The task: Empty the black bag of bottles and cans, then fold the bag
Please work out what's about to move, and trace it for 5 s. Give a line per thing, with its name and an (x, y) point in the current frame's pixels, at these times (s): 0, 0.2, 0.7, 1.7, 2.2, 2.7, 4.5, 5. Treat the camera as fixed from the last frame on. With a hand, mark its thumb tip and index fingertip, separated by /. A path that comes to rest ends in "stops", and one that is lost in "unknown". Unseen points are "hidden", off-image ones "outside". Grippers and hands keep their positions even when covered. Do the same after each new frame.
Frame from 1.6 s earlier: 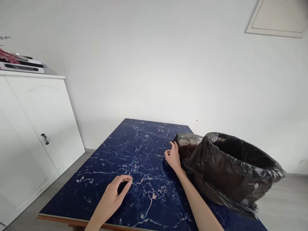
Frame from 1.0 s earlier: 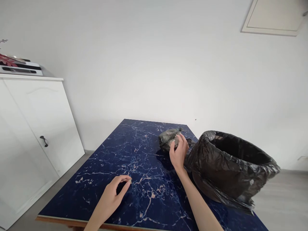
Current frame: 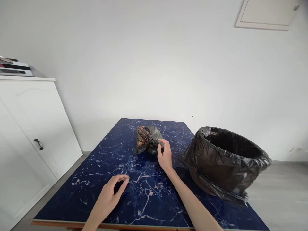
black plastic bag: (148, 140) (147, 139) (148, 139) (150, 145) (147, 144) (143, 147) (146, 149) (148, 152)
left hand: (127, 181)/(128, 179) (135, 177)/(136, 175) (146, 152)/(146, 149) (141, 151)/(140, 146) (138, 146)/(136, 146) (120, 141)/(114, 138) (151, 158)/(151, 152) unknown
right hand: (160, 146)/(159, 140) (159, 148)/(155, 142) (151, 154)/(150, 147) (159, 148)/(160, 149) (156, 153)/(157, 147) (162, 147)/(163, 147) (165, 145)/(167, 144) (166, 146)/(167, 146)

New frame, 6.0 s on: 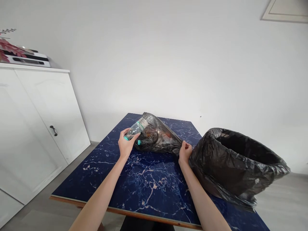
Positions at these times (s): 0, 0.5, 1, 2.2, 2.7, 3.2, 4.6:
black plastic bag: (155, 136) (152, 140) (152, 143) (154, 143) (155, 143) (154, 144) (152, 147)
clear bottle with teal cap: (136, 128) (109, 118) (111, 128) stops
clear bottle with teal cap: (143, 141) (143, 141) hidden hidden (143, 143) (135, 145) (103, 138)
left hand: (138, 133)/(130, 129) (108, 122)/(94, 120) (116, 125)/(102, 111) (138, 144)/(143, 143) (139, 144)/(141, 139) (128, 142)/(125, 133) (121, 152)/(122, 146)

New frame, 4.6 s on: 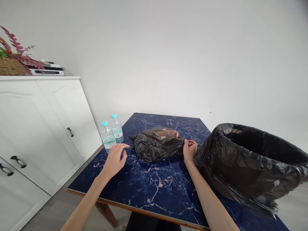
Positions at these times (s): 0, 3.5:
black plastic bag: (157, 145) (161, 156)
left hand: (126, 150)/(127, 144) (112, 156)/(93, 146)
right hand: (185, 139)/(188, 138) (192, 139)/(194, 139)

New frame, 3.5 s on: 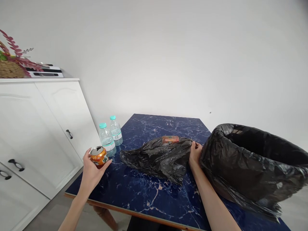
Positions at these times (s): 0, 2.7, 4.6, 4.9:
black plastic bag: (161, 158) hidden (150, 126) (162, 166)
orange soda can: (170, 140) (127, 139) hidden (122, 139)
left hand: (111, 159)/(92, 148) (131, 136)/(125, 129) (121, 129)/(123, 123) (126, 160)/(131, 159)

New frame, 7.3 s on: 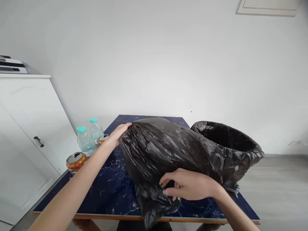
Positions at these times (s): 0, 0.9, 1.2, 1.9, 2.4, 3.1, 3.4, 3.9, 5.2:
black plastic bag: (161, 157) (138, 181) (152, 173) (149, 175) (152, 181) (143, 173) (143, 174) (141, 173) (148, 184)
left hand: (135, 125)/(132, 130) (137, 155)/(138, 147) (143, 151)/(140, 144) (119, 182)/(125, 166) (108, 199)/(113, 196) (117, 172)/(110, 159) (117, 175)/(117, 160) (130, 180)/(135, 166) (122, 176)/(137, 170)
right hand: (164, 192)/(157, 186) (150, 170)/(151, 158) (129, 181)/(137, 165) outside/(150, 189) (193, 187)/(185, 179) (146, 173)/(152, 158) (147, 174)/(152, 161) (153, 168)/(156, 158) (159, 184)/(154, 178)

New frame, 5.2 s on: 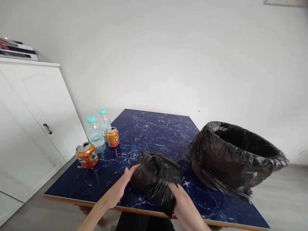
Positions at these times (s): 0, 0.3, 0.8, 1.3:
black plastic bag: (156, 178) (157, 177) (158, 157) (167, 144)
left hand: (131, 168)/(145, 164) (144, 180)/(146, 164) (139, 177)/(140, 162) (140, 179)/(141, 168)
right hand: (166, 179)/(160, 174) (170, 180)/(177, 161) (155, 165)/(157, 154) (151, 162)/(157, 152)

